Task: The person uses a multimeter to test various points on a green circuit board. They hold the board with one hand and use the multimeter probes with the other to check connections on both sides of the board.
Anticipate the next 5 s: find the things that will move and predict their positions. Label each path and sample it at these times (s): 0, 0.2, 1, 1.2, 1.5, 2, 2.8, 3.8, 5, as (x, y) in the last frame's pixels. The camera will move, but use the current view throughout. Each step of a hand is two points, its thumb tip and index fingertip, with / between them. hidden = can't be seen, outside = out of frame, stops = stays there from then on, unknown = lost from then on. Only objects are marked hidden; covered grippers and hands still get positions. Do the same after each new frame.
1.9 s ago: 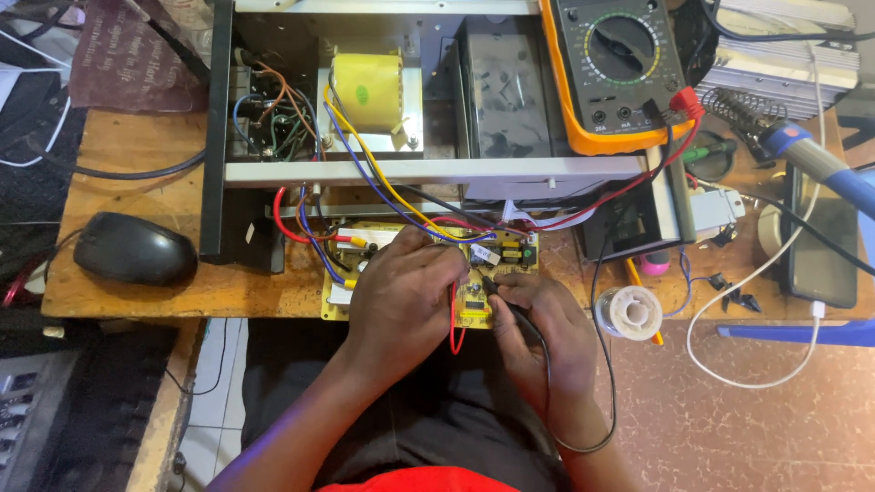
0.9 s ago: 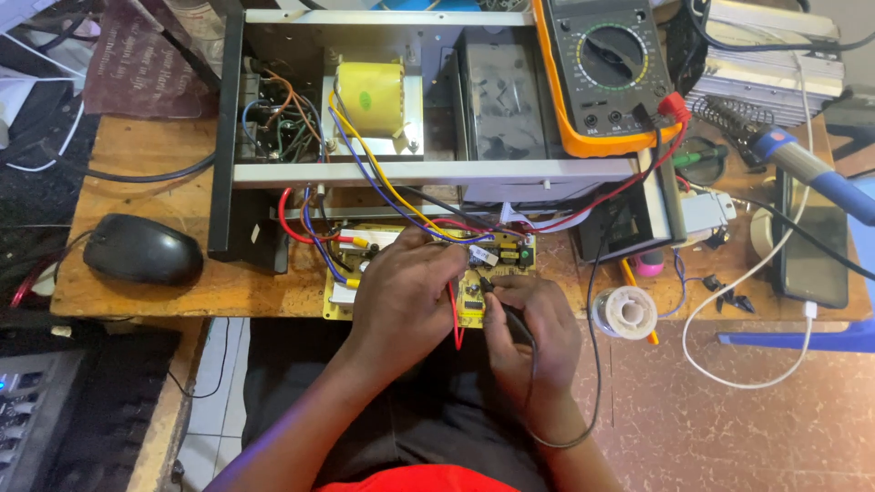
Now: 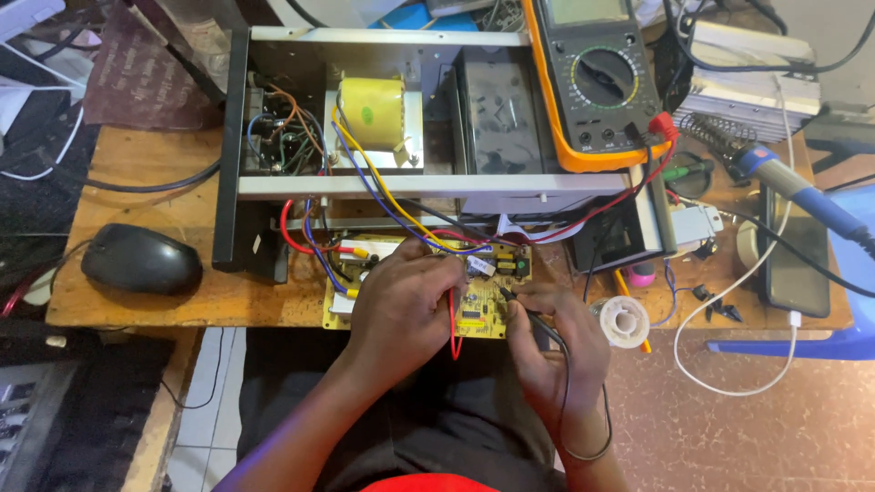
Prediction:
red multimeter probe: (453, 292) (456, 294) (457, 293) (458, 293) (454, 299) (458, 304) (457, 304) (454, 319) (454, 323)
black multimeter probe: (530, 314) (524, 310) (525, 313) (525, 312) (526, 310) (529, 309) (527, 309) (504, 332) (512, 328)
left hand: (446, 292)/(451, 298) (454, 289)/(457, 298) (466, 283)/(465, 282) (471, 280)/(464, 279) (474, 288)/(473, 276) (472, 296)/(476, 280) (477, 293)/(468, 289) (471, 283)/(455, 294) (473, 299)/(475, 278)
right hand: (515, 303)/(518, 306) (511, 301)/(514, 304) (509, 301)/(513, 302) (509, 300)/(514, 303) (511, 297)/(514, 298) (511, 299)/(514, 300) (511, 301)/(513, 302) (495, 310)/(499, 317) (502, 305)/(507, 314)

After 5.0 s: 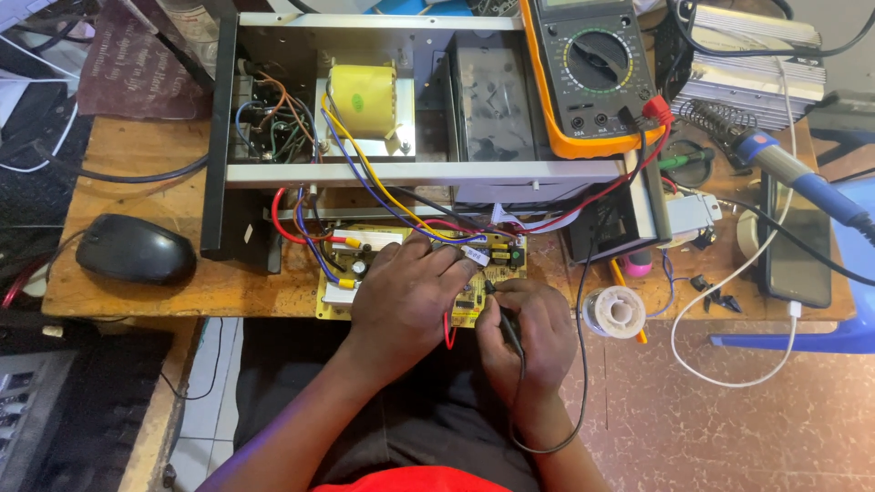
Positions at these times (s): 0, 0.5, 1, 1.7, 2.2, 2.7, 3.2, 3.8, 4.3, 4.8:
red multimeter probe: (447, 313) (446, 313) (445, 311) (445, 296) (459, 366) (468, 379) (531, 301) (512, 293) stops
black multimeter probe: (505, 318) (504, 318) (514, 316) (521, 309) (481, 339) (453, 369) (444, 303) (440, 308) stops
left hand: (467, 289)/(469, 268) (465, 275)/(456, 277) (463, 281)/(464, 270) (463, 276)/(464, 272) (452, 366)/(478, 334) (464, 380)/(481, 371) (455, 300)/(463, 289) (463, 287)/(464, 284) (462, 285)/(465, 289) (463, 285)/(459, 296)
right hand: (496, 295)/(500, 304) (495, 295)/(498, 302) (496, 292)/(501, 299) (503, 298)/(508, 290) (461, 397)/(457, 369) (459, 417)/(457, 372) (521, 302)/(517, 292) (503, 287)/(504, 280) stops

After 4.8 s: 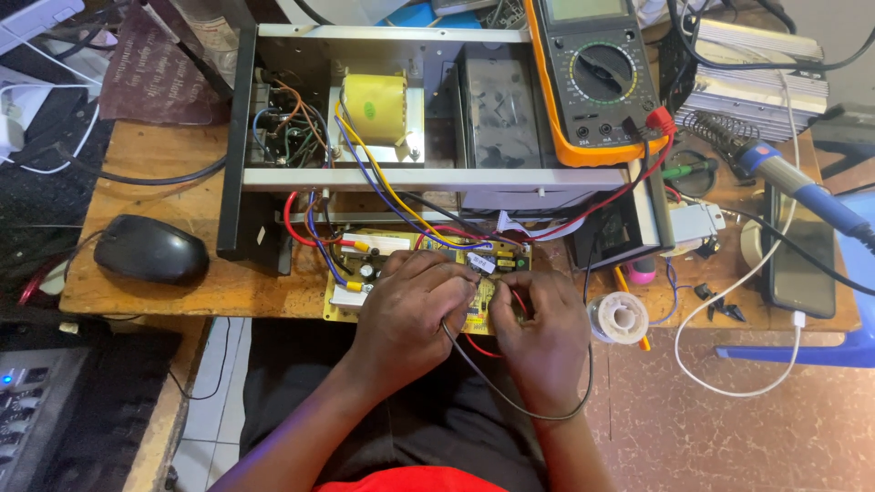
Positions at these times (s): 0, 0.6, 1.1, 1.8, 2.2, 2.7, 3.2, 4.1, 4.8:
green and yellow circuit board: (429, 282) (429, 282) (429, 282) (429, 282) (434, 290) (453, 274) (446, 253) (432, 264) (424, 260)
red multimeter probe: (517, 297) (525, 321) (490, 372) (548, 343) (561, 355) (603, 325) (564, 282) hidden hidden
black multimeter probe: (447, 316) (450, 336) (543, 368) (552, 329) (569, 339) (633, 265) (587, 225) (563, 292) (551, 271)
left hand: (471, 289)/(467, 300) (478, 320)/(476, 319) (510, 403)/(496, 395) unknown
right hand: (508, 286)/(510, 287) (506, 307)/(496, 303) (510, 371)/(502, 369) (538, 324)/(529, 310) (539, 338)/(532, 308) (598, 277)/(578, 262) (564, 246)/(551, 244) (545, 299)/(539, 305) (528, 287)/(534, 339)

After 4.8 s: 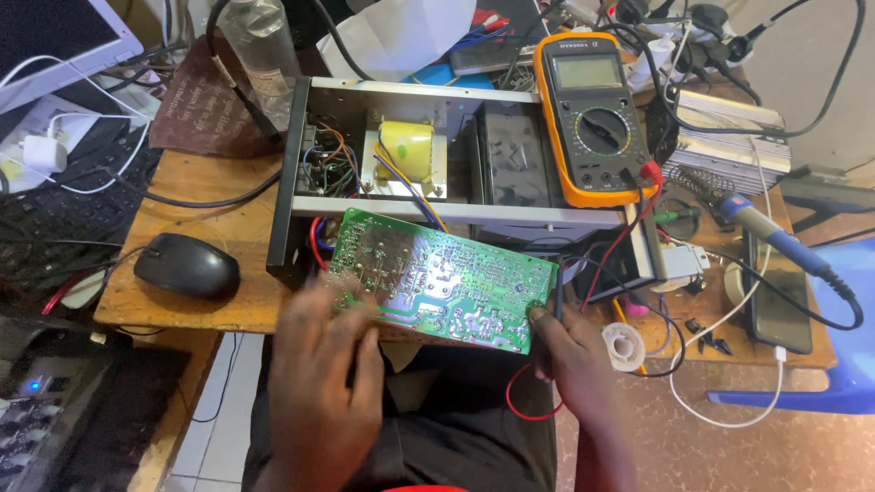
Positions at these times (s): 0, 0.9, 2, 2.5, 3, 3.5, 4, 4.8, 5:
green and yellow circuit board: (440, 282) (452, 279) (449, 269) stops
red multimeter probe: hidden (606, 330) (526, 290) (526, 290) (523, 297) (519, 298) stops
black multimeter probe: (558, 294) (665, 340) (569, 320) (554, 319) (548, 320) (546, 320) (544, 317) (542, 312) (539, 312)
left hand: (376, 334)/(377, 300) (456, 321)/(471, 307) (462, 319)/(473, 314) (464, 315)/(468, 311) (464, 319)/(466, 309) (465, 317)/(468, 307) (468, 317)/(470, 308) (463, 320)/(474, 321) (462, 320)/(477, 319)
right hand: (536, 308)/(543, 355) (609, 364)/(594, 298) (518, 292)/(531, 289) (513, 286)/(524, 291) (508, 287)/(520, 290) (503, 289)/(514, 293) (504, 289)/(513, 289) (506, 290)/(513, 294) (503, 294)/(512, 299)

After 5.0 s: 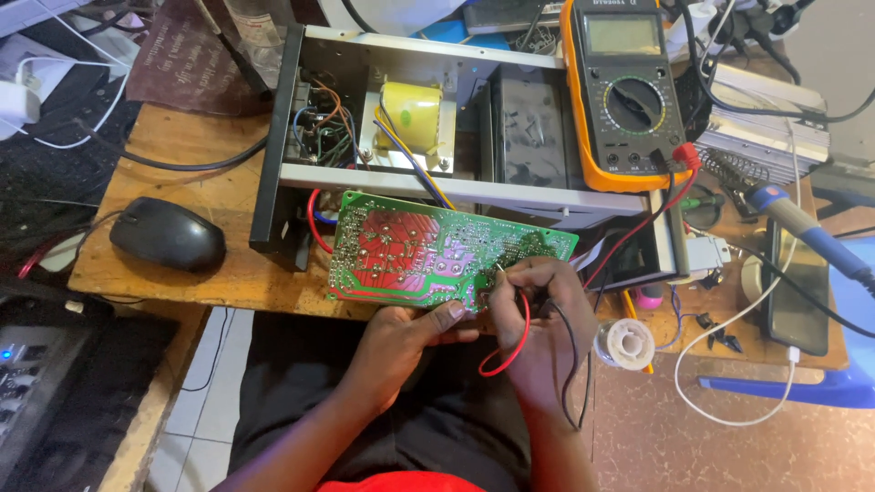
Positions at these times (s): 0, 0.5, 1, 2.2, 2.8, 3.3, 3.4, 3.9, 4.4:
red multimeter probe: (517, 288) (521, 284) (522, 281) (516, 286) (509, 288) (504, 291) (505, 291) (518, 307) (551, 300)
black multimeter probe: (544, 306) (549, 301) (550, 301) (540, 302) (532, 304) (529, 309) (531, 309) (558, 338) (587, 329)
right hand: (506, 284)/(516, 290) (511, 282)/(518, 285) (506, 282)/(517, 284) (502, 280)/(509, 281) (489, 275)/(501, 274) (483, 291)/(500, 291) (489, 288)/(498, 292) (505, 302)/(518, 304) (540, 296)/(544, 289)

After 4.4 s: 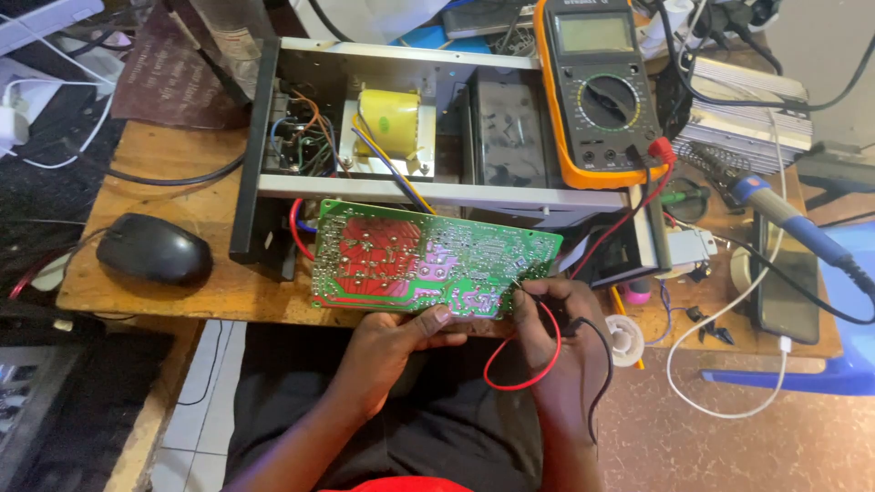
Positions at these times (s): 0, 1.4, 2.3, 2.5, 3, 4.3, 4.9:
red multimeter probe: (533, 299) (559, 279) (575, 278) (579, 271) (565, 271) (515, 242) (517, 244)
black multimeter probe: (570, 327) (588, 309) (604, 315) (611, 311) (593, 309) (543, 276) (542, 280)
right hand: (522, 296)/(527, 289) (546, 273)/(553, 273) (563, 273)/(566, 265) (567, 271)/(571, 262) (554, 272)/(558, 264) (509, 234)/(499, 230) (511, 240)/(499, 233)

